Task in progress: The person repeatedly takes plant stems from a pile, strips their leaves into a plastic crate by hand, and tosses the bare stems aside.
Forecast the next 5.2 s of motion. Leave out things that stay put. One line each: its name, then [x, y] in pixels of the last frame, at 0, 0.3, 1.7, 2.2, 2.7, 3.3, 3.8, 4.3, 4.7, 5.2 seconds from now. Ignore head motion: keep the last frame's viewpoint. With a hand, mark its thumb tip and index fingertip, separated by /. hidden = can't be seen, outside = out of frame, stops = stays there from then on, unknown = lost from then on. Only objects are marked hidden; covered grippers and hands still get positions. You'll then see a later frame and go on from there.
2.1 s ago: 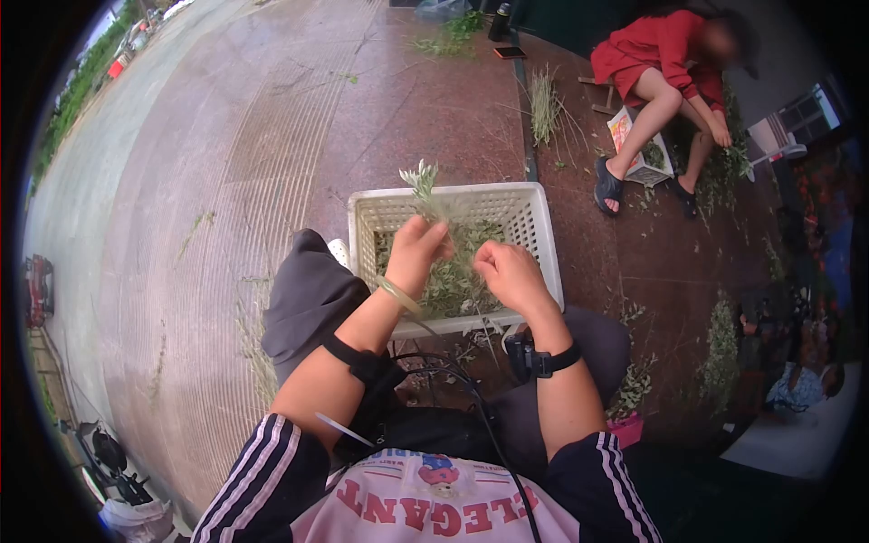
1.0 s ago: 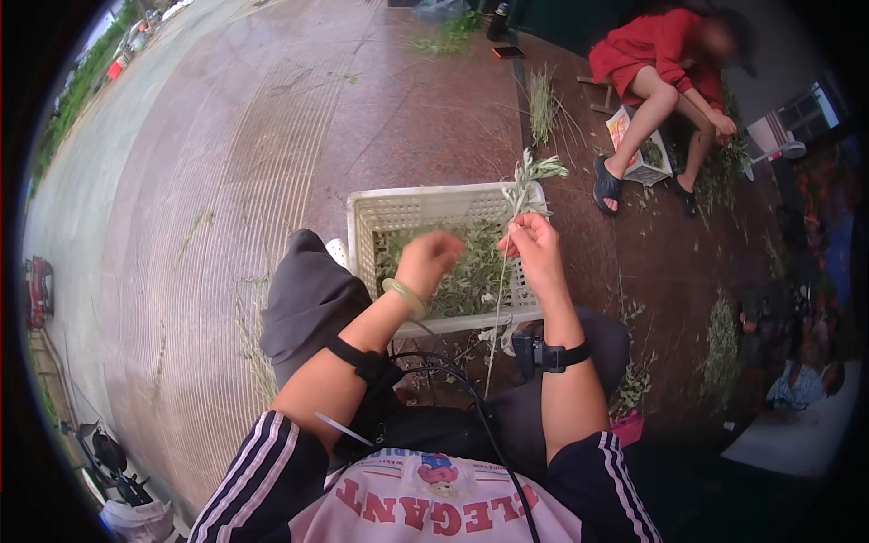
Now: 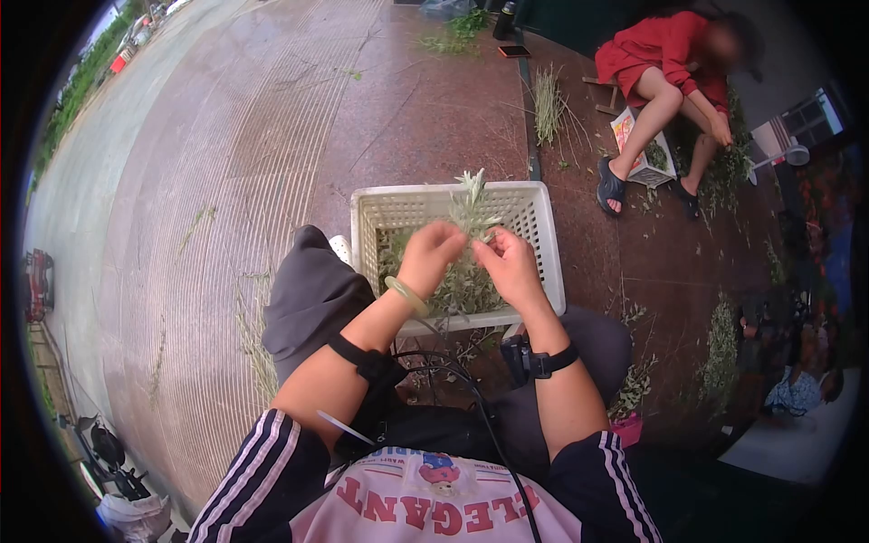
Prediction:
leafy plant stem: [468, 242] [447, 231] [490, 249] [468, 249] [460, 253] [472, 254] [465, 250] [469, 251] [472, 247] [462, 242]
left hand: [463, 239]/[458, 243] [450, 228]/[448, 236] [477, 254]/[477, 256] [466, 240]/[464, 243] [462, 237]/[456, 238] [468, 241]/[464, 244] [467, 241]/[463, 241] [462, 235]/[463, 240] [469, 243]/[468, 246] [462, 238]/[461, 242]
right hand: [475, 245]/[481, 246] [478, 269]/[491, 270] [493, 235]/[490, 241] [472, 250]/[476, 247] [493, 241]/[495, 230] [478, 248]/[479, 245] [484, 239]/[489, 227] [479, 247]/[481, 244] [480, 243]/[482, 235] [483, 240]/[489, 228]

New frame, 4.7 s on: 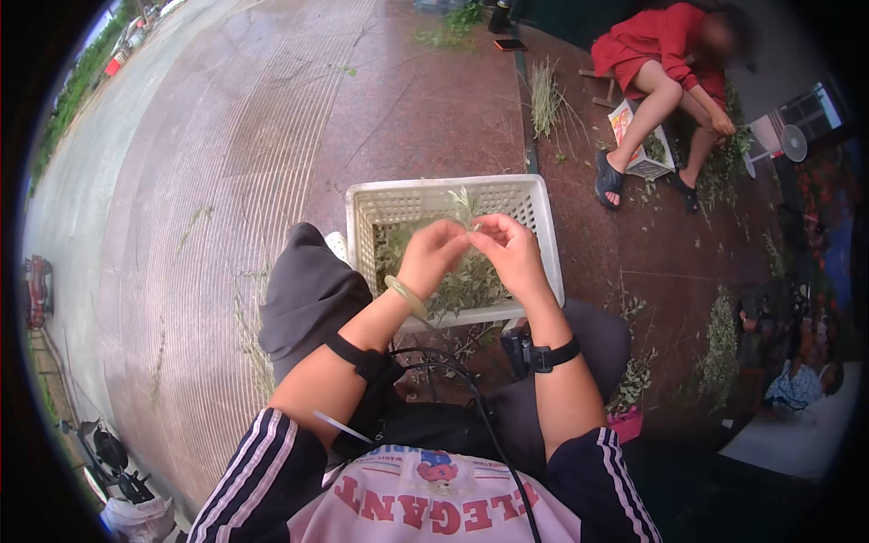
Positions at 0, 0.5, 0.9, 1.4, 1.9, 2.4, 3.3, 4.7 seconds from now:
leafy plant stem: [468, 242] [458, 237] [473, 241] [447, 247] [470, 238] [485, 231] [495, 230] [504, 227]
left hand: [465, 238]/[464, 241] [458, 233]/[457, 237] [468, 240]/[466, 242] [448, 223]/[449, 228] [468, 243]/[462, 241] [473, 242]/[469, 241] [454, 224]/[454, 227] [446, 221]/[446, 233]
right hand: [476, 238]/[478, 230] [479, 235]/[485, 222] [480, 232]/[483, 228] [475, 246]/[475, 238] [475, 237]/[478, 221] [487, 226]/[492, 222] [496, 225]/[495, 220] [502, 215]/[502, 205]

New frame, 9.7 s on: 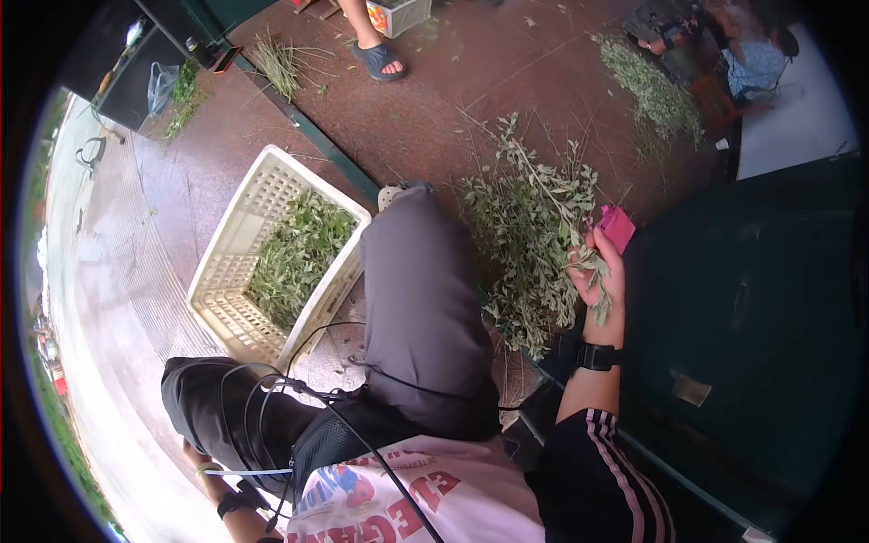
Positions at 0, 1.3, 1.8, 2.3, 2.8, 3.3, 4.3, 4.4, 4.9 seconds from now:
leafy plant stem: [559, 210] [190, 324] [191, 265] [192, 289] [195, 277] [204, 267] [198, 291] [206, 286] [208, 290]
left hand: [194, 430]/[195, 426] [201, 344]/[201, 338] [184, 328]/[185, 326] [194, 325]/[194, 317] [205, 322]/[208, 322] [200, 318]/[207, 328] [201, 321]/[204, 319] stops
right hand: [600, 230]/[592, 246] [182, 330]/[193, 330] [178, 269]/[184, 268] [186, 309]/[187, 305] [193, 304]/[194, 298] [196, 289]/[198, 281] [195, 314]/[194, 299] [196, 312]/[200, 297] [203, 317]/[215, 301]

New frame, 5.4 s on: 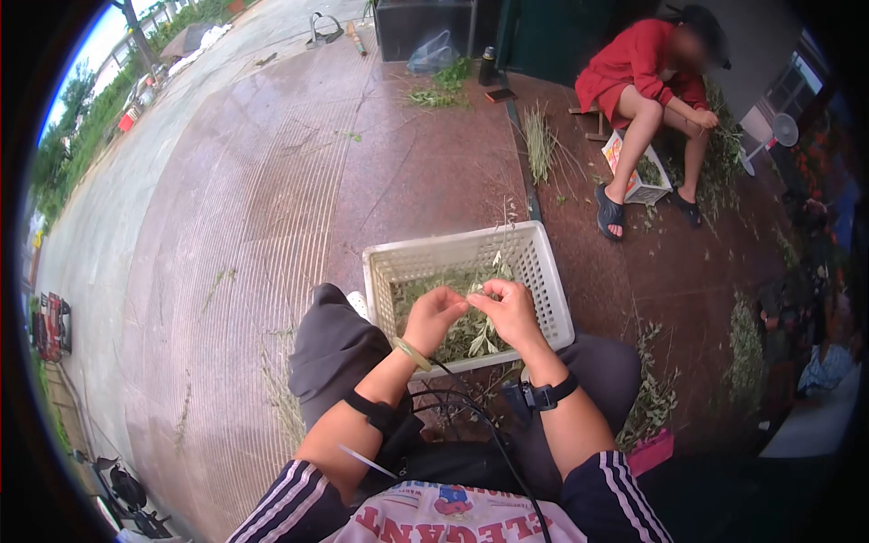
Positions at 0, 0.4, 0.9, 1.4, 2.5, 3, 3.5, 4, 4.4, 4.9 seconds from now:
leafy plant stem: [494, 285] [503, 287] [505, 278] [491, 291] [501, 278] [492, 280] [487, 292] [486, 289] [512, 268] [495, 255]
left hand: [464, 306]/[460, 306] [463, 302]/[460, 302] [452, 302]/[449, 301] [459, 304]/[456, 302] [459, 304]/[456, 303] [464, 305]/[461, 304] [464, 305]/[463, 304] [464, 309]/[462, 310] [386, 298]/[387, 302] [181, 379]/[186, 374]
right hand: [472, 295]/[484, 299] [500, 277]/[505, 283] [489, 293]/[488, 277] [470, 301]/[475, 283] [489, 278]/[487, 278] [476, 286]/[476, 286] [483, 288]/[480, 284] [467, 291]/[471, 290] [496, 262]/[493, 258] [475, 262]/[480, 259]

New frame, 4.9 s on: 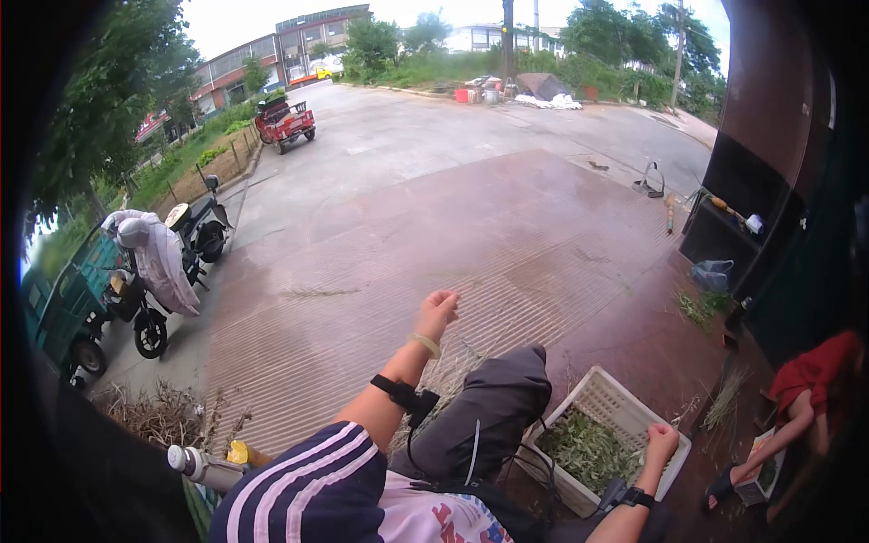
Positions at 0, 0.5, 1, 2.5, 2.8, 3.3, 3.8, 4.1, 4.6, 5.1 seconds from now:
leafy plant stem: [665, 432] [666, 437] [666, 456] [643, 423] [648, 422] [652, 429] [616, 433] [617, 437] [629, 427] [620, 415]
left hand: [454, 295]/[458, 297] [424, 334]/[404, 320] [572, 369]/[582, 346] [597, 442]/[596, 442] [603, 449]/[602, 447] [596, 452]/[598, 448] [609, 440]/[613, 440] [607, 416]/[608, 442] [602, 445]/[601, 449] [602, 431]/[600, 433]
right hand: [654, 426]/[655, 428] [669, 431]/[669, 423] [672, 448]/[664, 438] [651, 439]/[649, 437] [636, 433]/[631, 435] [653, 433]/[648, 435] [629, 431]/[627, 432] [621, 434]/[623, 431] [622, 443]/[624, 439] [626, 441]/[634, 431]

